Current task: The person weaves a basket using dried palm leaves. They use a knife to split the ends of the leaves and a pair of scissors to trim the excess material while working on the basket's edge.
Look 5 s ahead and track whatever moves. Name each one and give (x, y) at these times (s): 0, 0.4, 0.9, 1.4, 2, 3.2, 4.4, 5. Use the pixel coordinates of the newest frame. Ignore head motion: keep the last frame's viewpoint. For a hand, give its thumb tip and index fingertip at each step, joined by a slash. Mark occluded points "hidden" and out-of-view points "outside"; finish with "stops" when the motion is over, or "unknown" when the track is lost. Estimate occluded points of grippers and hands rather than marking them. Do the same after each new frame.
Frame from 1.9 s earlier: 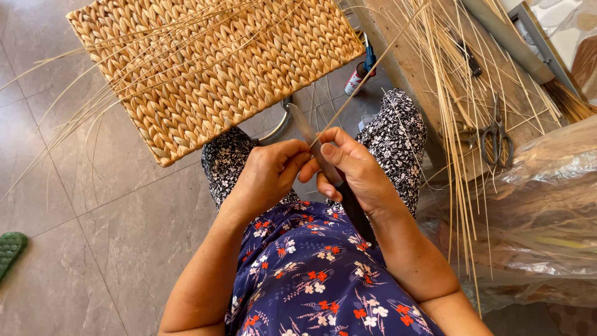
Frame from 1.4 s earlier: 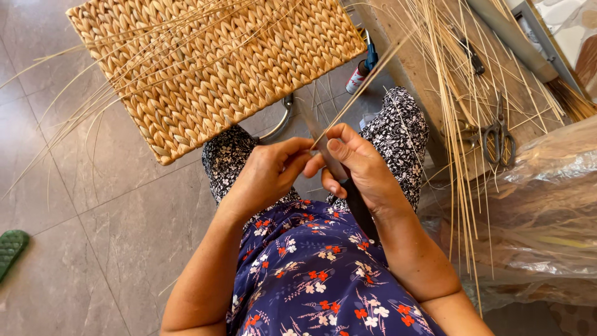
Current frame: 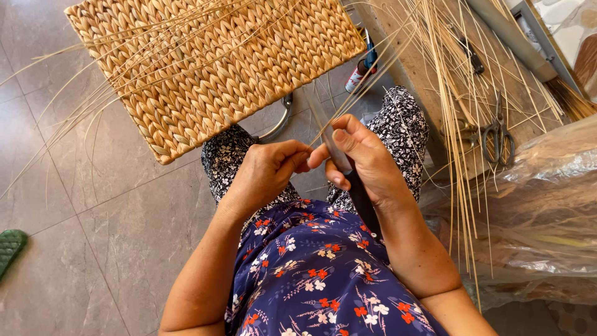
black-handled knife: (344, 168) (342, 169) (334, 172) (331, 175) (338, 166) (321, 178) (308, 199) (335, 176)
thin dried palm strip: (353, 97) (350, 98) (343, 101) (346, 101) (338, 101) (299, 83) (311, 49) (333, 71)
thin dried palm strip: hidden hidden hidden (384, 84) (366, 114) (329, 56) hidden hidden
left hand: (302, 153)/(309, 149) (302, 154)/(306, 150) (302, 155)/(307, 152) (301, 154)/(302, 152) (299, 152)/(305, 153) (303, 96)/(308, 83) (321, 45)/(329, 31) (350, 69)/(349, 46)
right hand: (339, 131)/(329, 129) (334, 132)/(324, 130) (329, 136)/(320, 135) (324, 139)/(312, 140) (331, 133)/(322, 130) (320, 152)/(302, 135) (289, 166)/(271, 161) (325, 143)/(304, 132)

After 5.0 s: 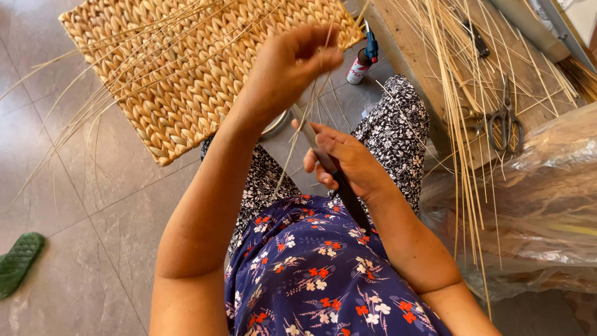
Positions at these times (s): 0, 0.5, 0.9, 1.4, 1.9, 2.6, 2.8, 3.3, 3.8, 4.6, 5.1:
black-handled knife: (331, 170) (322, 175) (315, 179) (332, 167) (389, 177) (492, 148) (551, 154) (596, 181) (463, 204) (425, 157) (432, 146)
thin dried palm strip: (322, 61) (303, 84) (284, 131) hidden hidden hidden hidden hidden hidden (332, 83) (286, 108)
thin dried palm strip: hidden (357, 72) (345, 75) (347, 87) (425, 90) (383, 120) (396, 117) (442, 129) (435, 137) (389, 110) (366, 127)
left hand: (339, 57)/(337, 34) (313, 109)/(315, 112) (302, 99)/(306, 88) (256, 88)/(266, 85) (201, 103)/(207, 94) (247, 130)/(251, 128) (171, 118)/(173, 122) (157, 110)/(159, 112) (351, 150)/(353, 142) (343, 151)/(346, 148) (313, 154)/(315, 156)
right hand: (319, 136)/(298, 126) (311, 144)/(296, 134) (301, 151)/(284, 145) (320, 140)/(307, 131) (375, 151)/(358, 133) (485, 129)/(447, 114) (558, 134)/(521, 117) outside/(593, 136) (429, 156)/(406, 132) (424, 140)/(396, 106) (420, 129)/(418, 107)

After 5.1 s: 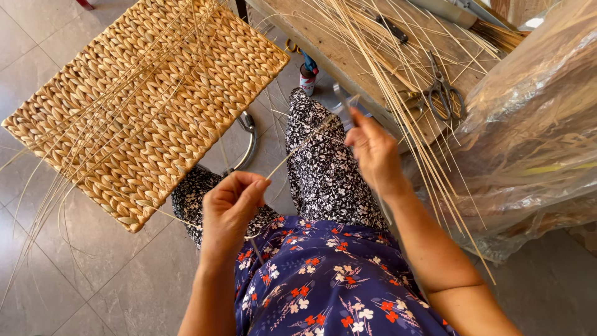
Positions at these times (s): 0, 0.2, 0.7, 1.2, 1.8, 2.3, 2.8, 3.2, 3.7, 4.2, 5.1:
black-handled knife: (359, 145) (407, 102) (425, 171) (420, 103) (402, 92) stops
dark metal scissors: (441, 87) (441, 87) (441, 87) (441, 87) (441, 87) (433, 83) (385, 126) (338, 168) (322, 178) (320, 184) (309, 182)
thin dried palm strip: (222, 149) (190, 151) (92, 157) (125, 127) (158, 95) hidden hidden hidden hidden hidden hidden
thin dried palm strip: (303, 143) (283, 147) (160, 140) (196, 157) (204, 119) (205, 133) (207, 148) (242, 108) (260, 120) (268, 133) (260, 124)
left hand: (260, 182)/(264, 183) (222, 186)/(228, 186) (143, 192)/(147, 188) (188, 180)/(190, 176) (205, 177)/(208, 174) (209, 174)/(211, 163) (226, 178)/(216, 151) (254, 182)/(247, 155) (257, 187)/(252, 160) (254, 194)/(248, 166) (246, 191)/(243, 162)
right hand: (353, 130)/(346, 111) (403, 108)/(399, 93) (408, 157)/(413, 132) (408, 97)/(411, 87) (405, 79)/(409, 64) (440, 97)/(448, 80) unknown

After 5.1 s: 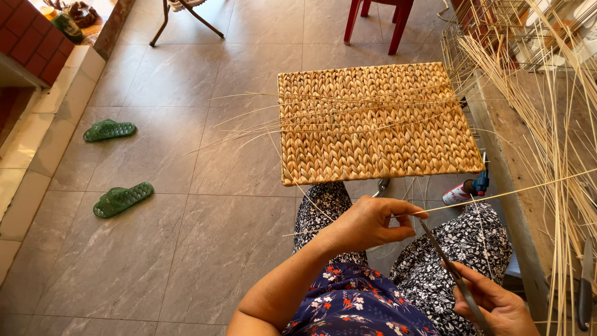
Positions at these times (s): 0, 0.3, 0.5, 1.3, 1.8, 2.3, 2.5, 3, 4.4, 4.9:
dark metal scissors: (451, 271) (450, 272) (445, 271) (453, 276) (457, 272) (443, 277) (461, 271) (473, 236) (456, 245) (439, 249)
thin dried palm strip: hidden hidden hidden hidden (437, 186) (439, 188) (438, 181) (513, 191) hidden (409, 203)
thin dried palm strip: (471, 202) (473, 208) (472, 207) (443, 201) (303, 199) (306, 201) (307, 201) hidden (391, 253) (432, 213)
left hand: (412, 234)/(427, 214) (416, 230)/(421, 220) (414, 229)/(416, 222) (406, 229)/(410, 223) (399, 225)/(398, 221) (398, 225)/(397, 221) (399, 219)/(397, 216) (438, 223)/(442, 218) (294, 206)/(301, 205) (409, 220)/(409, 221)
right hand: (458, 307)/(456, 267) (455, 309)/(445, 266) (448, 310)/(437, 263) (438, 324)/(435, 266) (429, 317)/(429, 262) (418, 308)/(424, 265) (436, 306)/(432, 264) (451, 261)/(431, 229) (406, 245)/(426, 221) (388, 260)/(404, 235)

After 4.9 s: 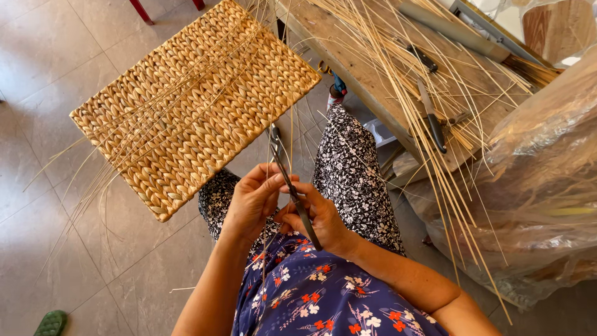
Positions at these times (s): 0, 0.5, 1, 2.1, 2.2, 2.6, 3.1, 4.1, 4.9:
dark metal scissors: (294, 193) (320, 194) (352, 186) (461, 120) (460, 119) stops
thin dried palm strip: (269, 159) (264, 143) (296, 121) (265, 110) (264, 109) (266, 103) (183, 77) hidden (269, 136)
thin dried palm strip: (292, 154) (294, 143) (300, 178) (277, 219) (277, 220) (291, 215) (312, 218) hidden hidden
left hand: (278, 174)/(281, 173) (277, 178)/(281, 176) (290, 191)/(291, 190) (271, 173)/(273, 172) (271, 172)/(272, 171) (280, 149)/(280, 148) (195, 122)/(204, 112) (230, 146)/(229, 134) (263, 168)/(267, 159)
right hand: (284, 220)/(282, 189) (312, 218)/(311, 181) (343, 205)/(337, 174) (454, 130)/(465, 117) (453, 129)/(462, 117) (356, 161)/(346, 150) (302, 187)/(294, 192) (313, 114)/(317, 107) (441, 114)/(443, 108)

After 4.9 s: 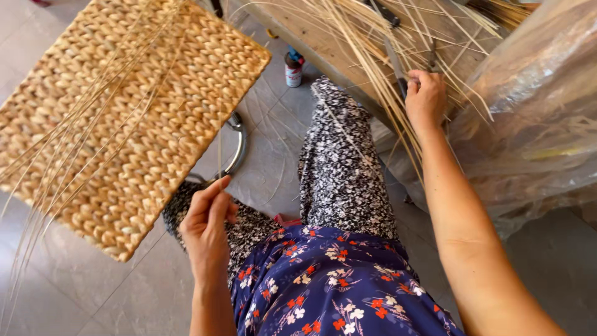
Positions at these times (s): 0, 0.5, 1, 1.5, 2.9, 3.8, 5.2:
black-handled knife: (401, 78) (407, 83) (370, 161) (275, 195) (273, 212) (263, 209) (271, 183)
thin dried palm strip: (220, 154) (214, 186) (257, 153) (283, 165) (272, 165) (264, 161) (264, 155)
left hand: (221, 195)/(225, 180) (215, 201)/(224, 186) (246, 205)/(257, 197) (253, 231)/(264, 222) (239, 234)/(247, 223) (235, 237)/(241, 234) (225, 249)/(229, 230)
right hand: (411, 83)/(412, 75) (407, 89)/(417, 85) (375, 151)/(365, 131) (288, 198)/(269, 165) (284, 206)/(265, 171) (271, 205)/(253, 184) (276, 178)/(257, 154)

